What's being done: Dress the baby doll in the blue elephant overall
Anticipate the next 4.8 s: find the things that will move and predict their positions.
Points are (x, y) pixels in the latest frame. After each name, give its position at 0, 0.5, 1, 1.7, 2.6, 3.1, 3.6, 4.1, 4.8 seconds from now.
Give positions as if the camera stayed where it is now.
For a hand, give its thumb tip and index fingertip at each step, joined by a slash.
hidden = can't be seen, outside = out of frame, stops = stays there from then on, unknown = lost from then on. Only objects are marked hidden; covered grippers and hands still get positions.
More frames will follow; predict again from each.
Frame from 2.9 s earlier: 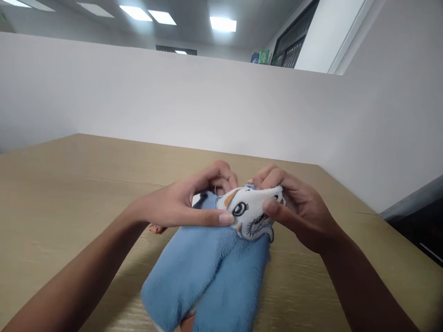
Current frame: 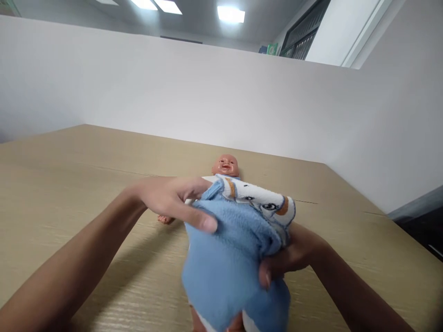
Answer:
blue elephant overall: (235, 254) (246, 245) (247, 231) (222, 307) (222, 293) (214, 309) (211, 289) (219, 269) (228, 278)
left hand: (213, 235)/(224, 225) (228, 210)/(229, 220) (219, 230)/(212, 233) (203, 291)/(202, 268) (199, 270)/(201, 249) (187, 309)/(190, 275) (183, 276)/(183, 247) (176, 273)/(186, 231) (232, 266)/(236, 252)

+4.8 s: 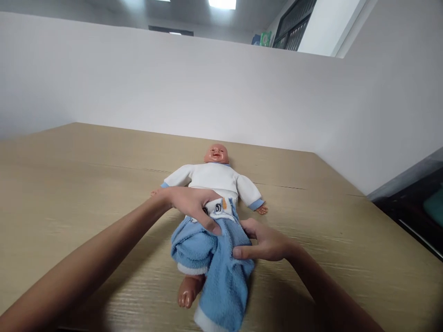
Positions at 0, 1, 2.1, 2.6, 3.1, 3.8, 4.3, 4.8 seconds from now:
blue elephant overall: (216, 249) (222, 239) (226, 248) (225, 269) (223, 271) (222, 241) (212, 238) (214, 238)
left hand: (218, 238)/(224, 229) (204, 268)/(230, 254) (227, 245)/(237, 229) (215, 262)/(228, 232) (214, 266)/(227, 235) (220, 247)/(223, 237) (199, 231)/(196, 220) (176, 247)/(193, 218)
right hand: (235, 254)/(226, 239) (243, 211)/(230, 213) (232, 260)/(237, 237) (241, 283)/(244, 278) (240, 292)/(240, 272) (247, 251)/(245, 239) (240, 241)/(242, 234) (239, 216)/(238, 218)

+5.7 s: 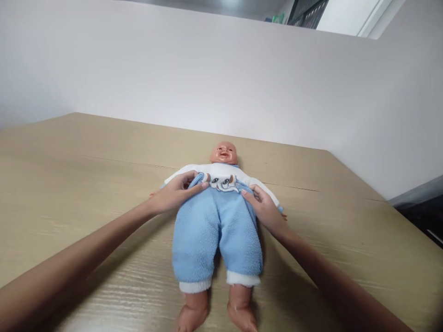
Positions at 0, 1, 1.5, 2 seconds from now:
left hand: (210, 183)/(206, 186) (190, 200)/(201, 196) (196, 198)/(202, 194) (196, 194)/(202, 193)
right hand: (242, 188)/(244, 193) (248, 205)/(241, 205) (244, 201)/(240, 195) (251, 199)/(243, 195)

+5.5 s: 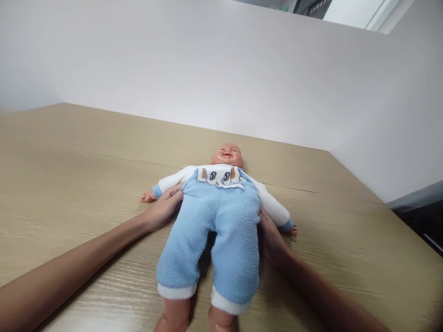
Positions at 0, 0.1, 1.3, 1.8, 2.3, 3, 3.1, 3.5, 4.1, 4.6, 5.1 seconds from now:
blue elephant overall: (215, 223) (215, 223) (217, 229) stops
left hand: (192, 196)/(192, 196) (190, 197)/(189, 196) (192, 192)/(194, 195) (195, 182)/(200, 185) (193, 184)/(191, 192) (192, 170)/(194, 174) (191, 170)/(193, 172) (189, 173)/(191, 171) (192, 181)/(194, 177) (183, 188)/(184, 184) (184, 167)/(184, 171)

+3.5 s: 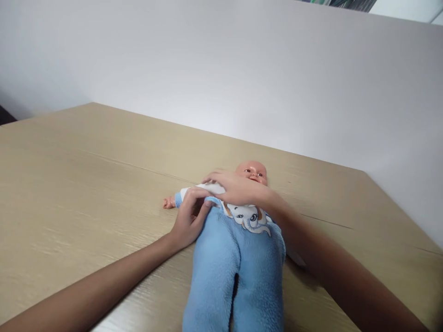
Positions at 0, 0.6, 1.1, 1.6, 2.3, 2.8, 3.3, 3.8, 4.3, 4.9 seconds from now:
left hand: (209, 201)/(212, 199) (213, 210)/(215, 208) (203, 221)/(205, 216) (205, 194)/(204, 195) (229, 184)/(224, 185) (234, 188)/(228, 186) (235, 188)/(232, 187) (235, 192)/(226, 192) (230, 203)/(227, 194) unknown
right hand: (209, 192)/(203, 186) (213, 185)/(208, 179) (228, 193)/(217, 186) (223, 207)/(227, 206) (239, 202)/(245, 201) (243, 201)/(248, 199) (244, 202)/(250, 198) (242, 202)/(249, 198) (261, 211)/(265, 217) (310, 270)/(314, 250)

